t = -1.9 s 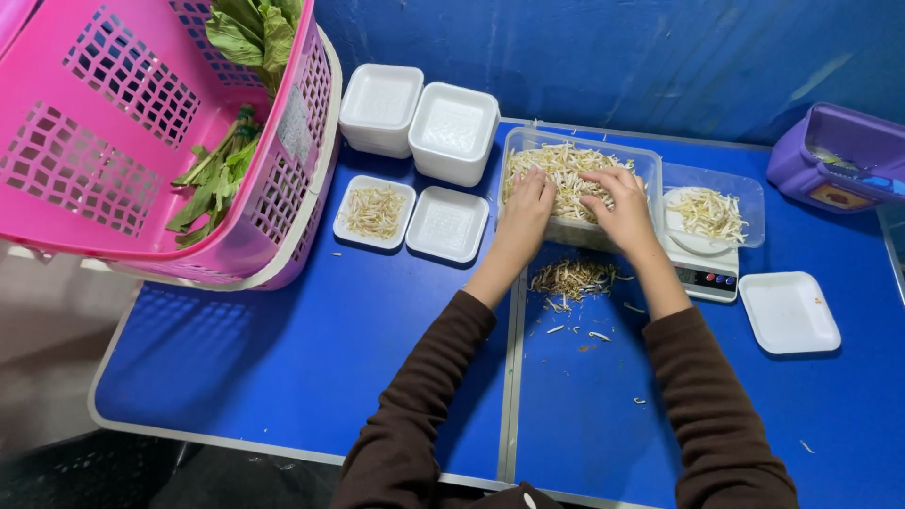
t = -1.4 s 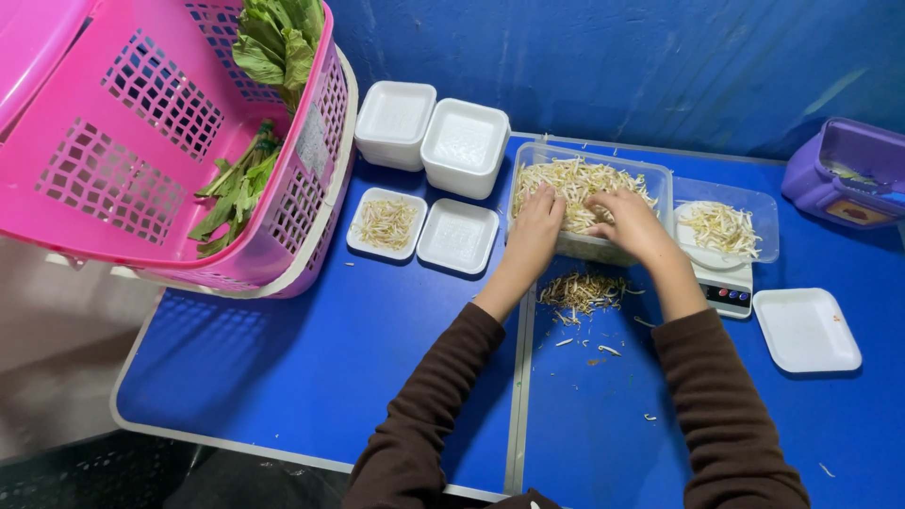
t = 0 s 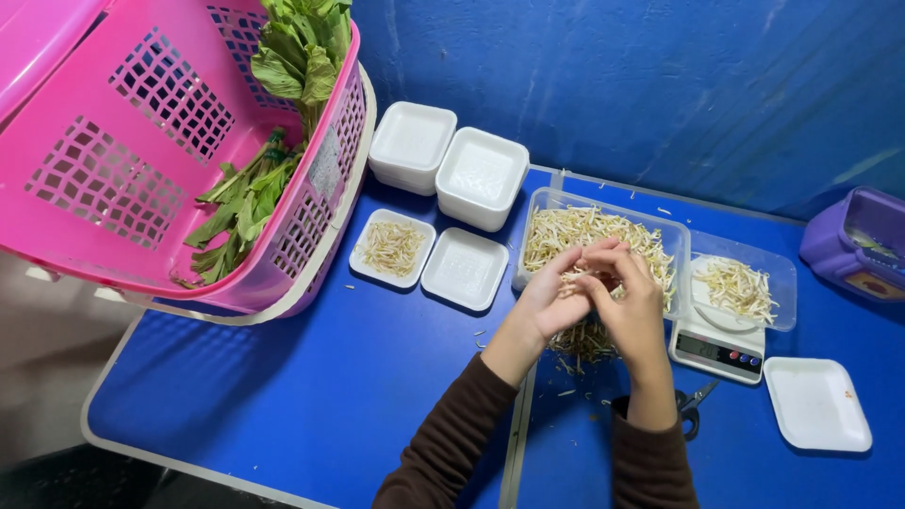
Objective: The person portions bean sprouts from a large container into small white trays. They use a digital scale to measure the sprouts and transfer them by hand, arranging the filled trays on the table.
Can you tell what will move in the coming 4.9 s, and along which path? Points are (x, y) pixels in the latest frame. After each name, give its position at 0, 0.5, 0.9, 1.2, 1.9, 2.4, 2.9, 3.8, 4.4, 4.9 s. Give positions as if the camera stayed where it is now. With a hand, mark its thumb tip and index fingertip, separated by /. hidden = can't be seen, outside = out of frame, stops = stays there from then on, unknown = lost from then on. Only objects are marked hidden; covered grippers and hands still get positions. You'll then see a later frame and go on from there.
handful of bean sprouts: (580, 281) (585, 291) (588, 293) (594, 299) (595, 299) (639, 305) (670, 309) hidden hidden hidden
left hand: (581, 249)/(613, 241) (586, 253)/(629, 248) (590, 264)/(628, 251) (577, 288)/(632, 253) (574, 255)/(636, 250) (616, 270)/(642, 234) (631, 306)/(660, 261) (520, 271)/(579, 232) (540, 255)/(595, 241) (556, 249)/(585, 239)
right hand: (578, 276)/(585, 260) (625, 289)/(626, 273) (623, 291)/(629, 277) (628, 293)/(632, 279) (653, 287)/(652, 275) (570, 308)/(557, 297) (682, 279)/(673, 265) (627, 287)/(625, 267) (657, 265)/(658, 250) (675, 248)/(670, 250)

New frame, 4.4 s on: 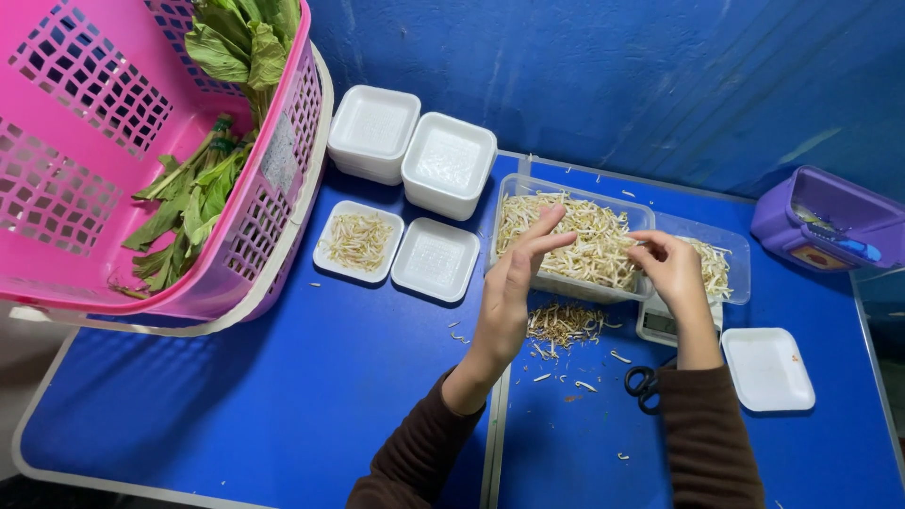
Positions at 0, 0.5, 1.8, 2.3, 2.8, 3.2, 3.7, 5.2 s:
handful of bean sprouts: hidden hidden (573, 339) (545, 389) (532, 407) (522, 390) (539, 394) hidden
left hand: (521, 251)/(577, 233) (532, 239)/(560, 227) (543, 300)/(604, 303) (518, 357)/(570, 349) (519, 380)/(556, 366) (509, 368)/(544, 349) (523, 384)/(556, 361) (427, 345)/(453, 307)
right hand: (628, 250)/(628, 235) (648, 233)/(642, 236) (611, 354)/(602, 332) (607, 356)/(598, 338) (591, 352)/(584, 339) (556, 357)/(540, 350) (547, 362)/(529, 357) (629, 220)/(625, 207)

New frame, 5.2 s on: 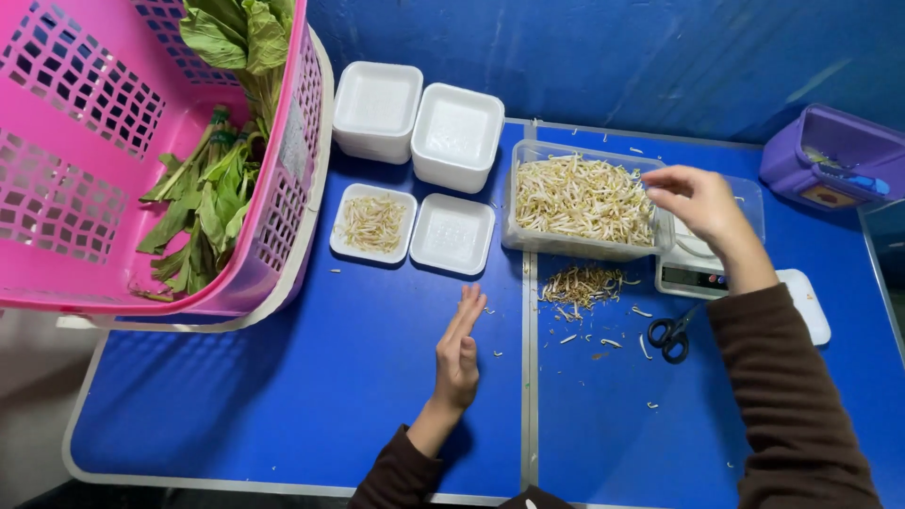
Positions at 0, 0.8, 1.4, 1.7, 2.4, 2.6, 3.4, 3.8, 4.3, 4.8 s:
small clear plastic container: (728, 208) (728, 208) (728, 208) (728, 208) (735, 290) (737, 311) (624, 385) (645, 369) (608, 331) (617, 332)
white foam tray: (452, 235) (452, 235) (452, 235) (452, 235) (461, 243) (460, 244) (463, 262) (465, 279) (527, 355) (538, 348)
left hand: (468, 340)/(485, 298) (482, 337)/(493, 303) (428, 255)/(413, 248) (434, 241)/(415, 226) (444, 238)/(428, 220) (446, 230)/(431, 218) (433, 240)/(436, 223) (426, 289)/(425, 272) (508, 397)/(488, 332) (529, 395)/(489, 320)
right hand: (648, 193)/(643, 180) (783, 215)/(791, 204) (786, 245)/(792, 242) (768, 249)/(778, 246) unknown

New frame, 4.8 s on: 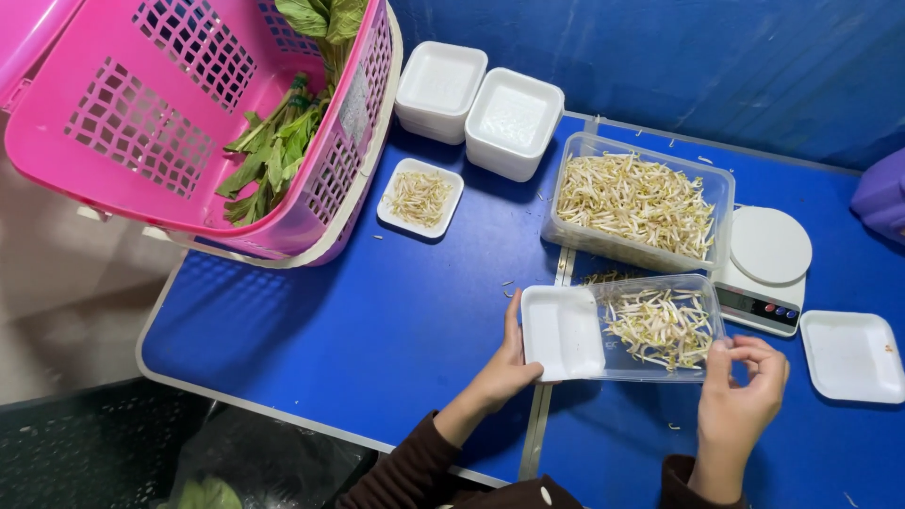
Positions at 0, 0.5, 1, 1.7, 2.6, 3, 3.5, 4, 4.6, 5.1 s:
small clear plastic container: (646, 328) (649, 306) (657, 305) (646, 303) (577, 320) (565, 321) (561, 332) (584, 333) (621, 327) (748, 309)
white foam tray: (563, 332) (572, 313) (579, 316) (580, 314) (577, 301) stops
left hand: (543, 368)/(515, 292) (558, 356)/(523, 279) (560, 355)/(526, 280) (562, 351)/(530, 275) (566, 335)/(532, 271) (561, 339)/(529, 271) (555, 334)/(529, 264) (552, 335)/(529, 263) stops
right hand: (719, 343)/(730, 355) (665, 343)/(733, 303) (670, 350)/(737, 303) (660, 356)/(724, 305) (605, 369)/(570, 347) (578, 366)/(544, 356) (568, 378)/(544, 376) (586, 379)/(578, 376) (619, 376)/(633, 378) (761, 355)/(832, 342)

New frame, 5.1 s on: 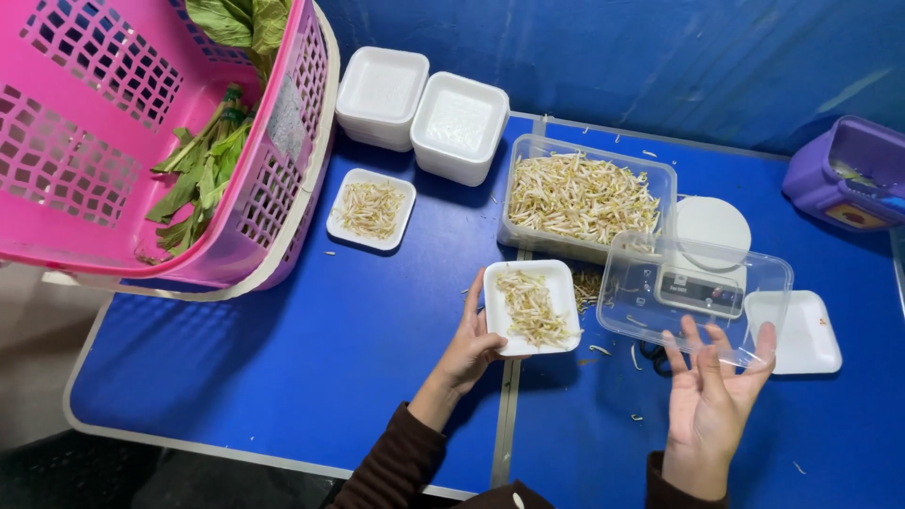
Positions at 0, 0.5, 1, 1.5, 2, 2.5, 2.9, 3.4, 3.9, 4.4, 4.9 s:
small clear plastic container: (693, 300) (819, 225) (633, 182) (806, 198) (784, 216) (731, 225) (726, 224) (721, 212) (715, 223) stops
large clear tub of bean sprouts: (587, 199) (587, 199) (587, 199) (587, 199) (587, 199) (587, 199) (587, 199) (587, 199) (587, 199) (587, 199) (556, 194)
right hand: (708, 345)/(770, 326) (786, 271)/(897, 270) (651, 216)/(614, 208) outside (817, 267)/(825, 250) (779, 254)/(779, 245) (770, 242)/(772, 240) (763, 244)/(766, 236) (758, 253)/(763, 246) (607, 242)/(621, 222) (591, 242)/(609, 242)

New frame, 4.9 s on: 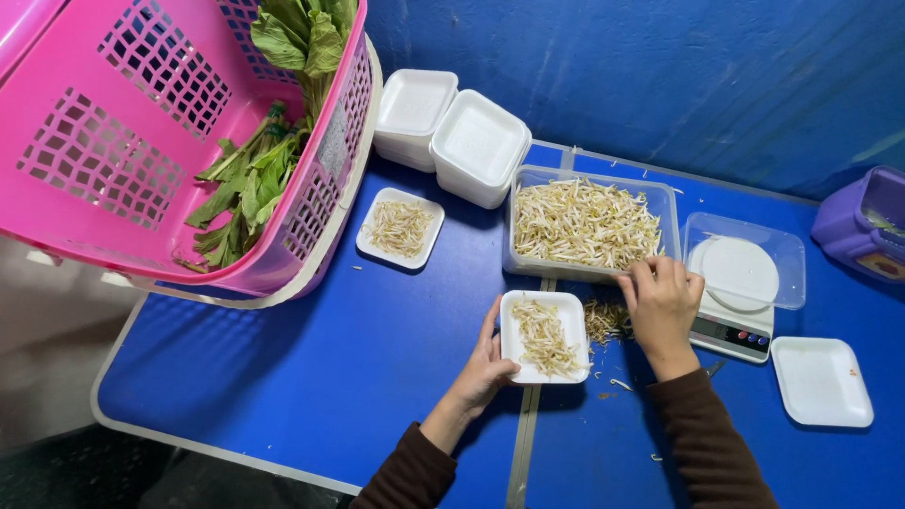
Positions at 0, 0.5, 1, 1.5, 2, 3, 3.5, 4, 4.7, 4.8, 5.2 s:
white foam tray: (544, 336) (544, 336) (546, 337) (546, 339) (539, 334) (526, 337) (531, 336) (536, 327) (550, 336) (547, 333) (551, 339)
left hand: (520, 371)/(497, 298) (518, 371)/(497, 298) (522, 371)/(500, 297) (519, 372)/(500, 299) (513, 366)/(495, 296) (506, 362)/(493, 295) (504, 362)/(489, 293) (512, 353)/(493, 290) (522, 362)/(509, 293) (520, 360)/(507, 292) (522, 367)/(514, 298)
right hand: (616, 273)/(635, 275) (617, 276)/(634, 278) (603, 301)/(612, 286) (606, 274)/(622, 273) (603, 273)/(625, 256) (435, 199)/(431, 183) (461, 237)/(451, 216) (572, 355)/(572, 329) (563, 347)/(558, 327) (556, 348)/(551, 332) (552, 350)/(550, 336)

